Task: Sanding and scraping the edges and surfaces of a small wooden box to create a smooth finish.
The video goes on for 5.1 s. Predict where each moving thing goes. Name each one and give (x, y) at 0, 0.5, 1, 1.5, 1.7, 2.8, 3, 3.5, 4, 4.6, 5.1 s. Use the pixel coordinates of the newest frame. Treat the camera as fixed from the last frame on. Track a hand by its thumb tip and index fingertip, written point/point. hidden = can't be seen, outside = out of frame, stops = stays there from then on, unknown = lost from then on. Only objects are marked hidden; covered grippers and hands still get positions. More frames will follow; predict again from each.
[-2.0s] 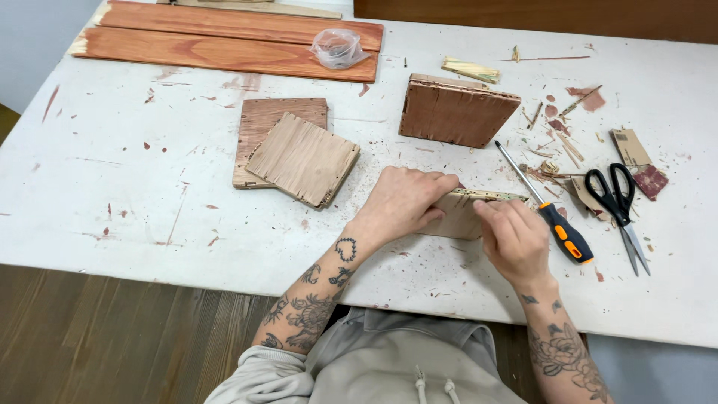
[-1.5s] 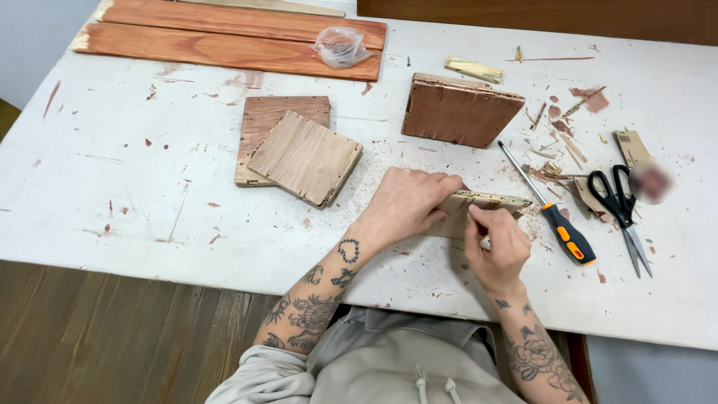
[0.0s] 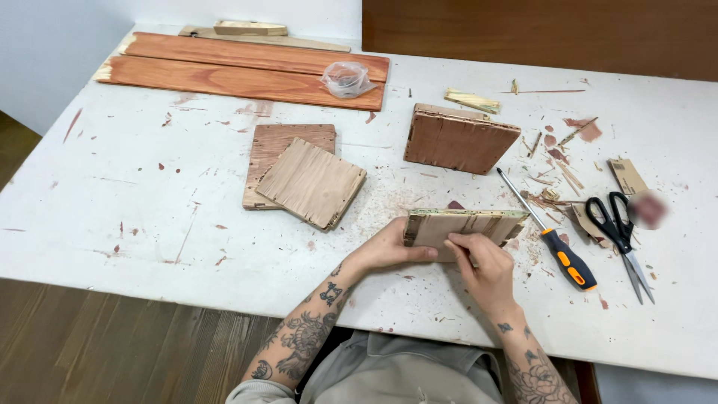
light square plywood panel: (462, 230) (470, 251) (471, 249) (472, 250) (472, 251) (468, 252) (468, 253) (467, 252) (465, 252) stops
left hand: (440, 259)/(446, 235) (454, 257)/(469, 230) (451, 253)/(460, 240) (452, 254)/(457, 246) (452, 256)/(455, 245) (449, 253)/(460, 236) (449, 253)/(458, 237) (450, 252)/(459, 236) (451, 248)/(457, 232) stops
right hand: (449, 240)/(448, 237) (483, 253)/(485, 247) (478, 255)/(478, 255) (482, 259)/(477, 257) (480, 261)/(476, 259) (483, 254)/(474, 248) (489, 250)/(481, 243) (482, 235)/(483, 231) (479, 231)/(482, 230) (475, 226)/(478, 231) (475, 225)/(480, 226)

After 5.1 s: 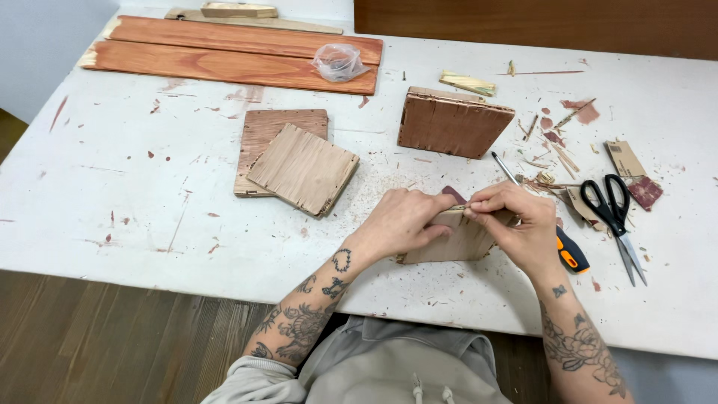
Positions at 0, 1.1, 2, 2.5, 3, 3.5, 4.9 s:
light square plywood panel: (453, 239) (456, 240) (456, 236) (456, 228) (501, 224) (481, 233) (455, 231)
left hand: (443, 230)/(449, 214) (444, 229)/(446, 211) (444, 233)/(449, 213) (428, 232)/(431, 212) (449, 225)/(447, 229) (445, 241)/(401, 166) (441, 223)/(435, 198)
right hand: (467, 210)/(472, 211) (465, 212)/(465, 210) (470, 227)/(477, 232) (506, 239)/(508, 239) (510, 274)/(509, 275) (488, 271)/(490, 270) (495, 223)/(493, 221)

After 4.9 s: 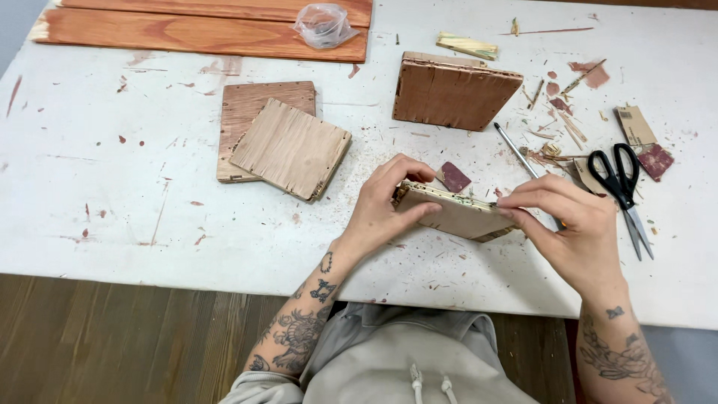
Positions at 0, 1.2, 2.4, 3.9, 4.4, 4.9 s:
light square plywood panel: (458, 215) (457, 210) (466, 218) (460, 218) (472, 211) (468, 208)
left hand: (442, 206)/(435, 179) (450, 200)/(445, 181) (456, 216)/(460, 191) (469, 204)/(458, 184) (462, 213)/(463, 179) (465, 192)/(482, 178)
right hand: (502, 205)/(500, 204) (487, 187)/(494, 188) (474, 187)/(483, 180) (472, 185)/(476, 180) (503, 174)/(510, 173) (522, 194)/(532, 183)

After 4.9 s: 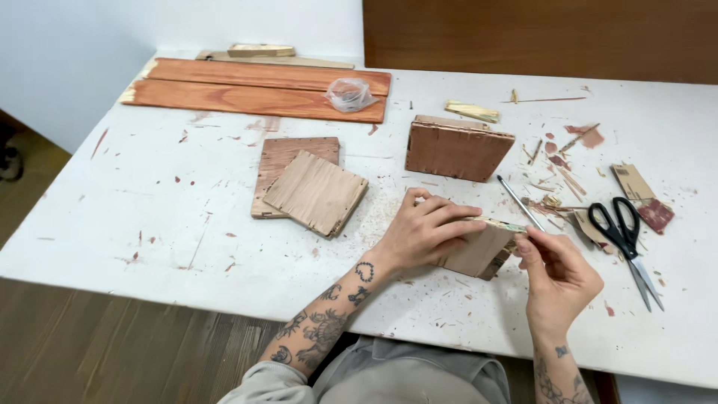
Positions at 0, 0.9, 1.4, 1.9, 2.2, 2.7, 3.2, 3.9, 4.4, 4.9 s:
light square plywood panel: (473, 248) (467, 263) (468, 263) (474, 257) stops
left hand: (471, 234)/(484, 222) (474, 250)/(469, 248) (479, 249)/(465, 252) (464, 255)/(470, 228) stops
right hand: (521, 237)/(530, 228) (487, 241)/(484, 239) (487, 242)/(491, 244) (491, 231)/(498, 234) (487, 229)/(493, 232) (483, 230)/(487, 232) (482, 229)/(482, 234) (483, 231)/(483, 239) (479, 230)/(482, 230) (480, 229)/(484, 228)

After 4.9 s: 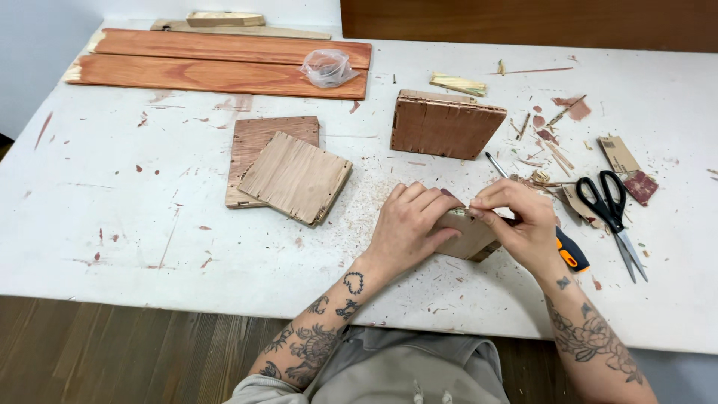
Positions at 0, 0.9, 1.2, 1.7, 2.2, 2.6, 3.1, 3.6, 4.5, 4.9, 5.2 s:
right hand: (470, 210)/(474, 209) (480, 214)/(488, 220) (479, 214)/(489, 221) (478, 205)/(483, 203) (478, 206)/(479, 208) (477, 205)/(477, 210) (476, 201)/(472, 210) (467, 202)/(469, 204) (481, 204)/(484, 201) (480, 201)/(480, 204) (480, 201)/(477, 205)

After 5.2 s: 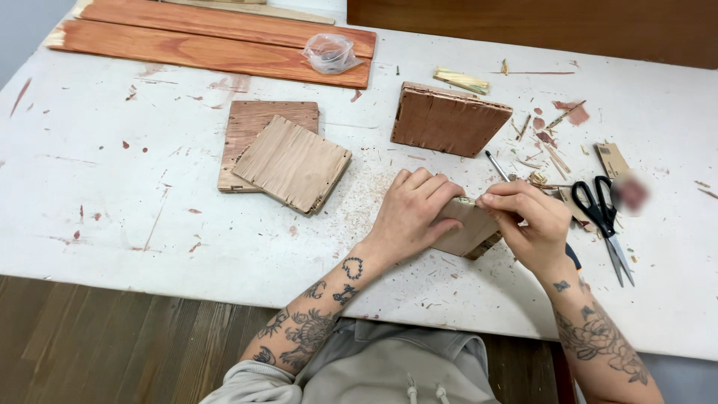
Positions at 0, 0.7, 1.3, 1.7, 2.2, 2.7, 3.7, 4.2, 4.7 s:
right hand: (483, 197)/(480, 201) (482, 196)/(482, 208) (478, 196)/(481, 206) (478, 214)/(487, 224) (483, 210)/(492, 218) (478, 207)/(490, 208) (482, 193)/(485, 200) (480, 193)/(489, 198) (480, 208)/(488, 210)

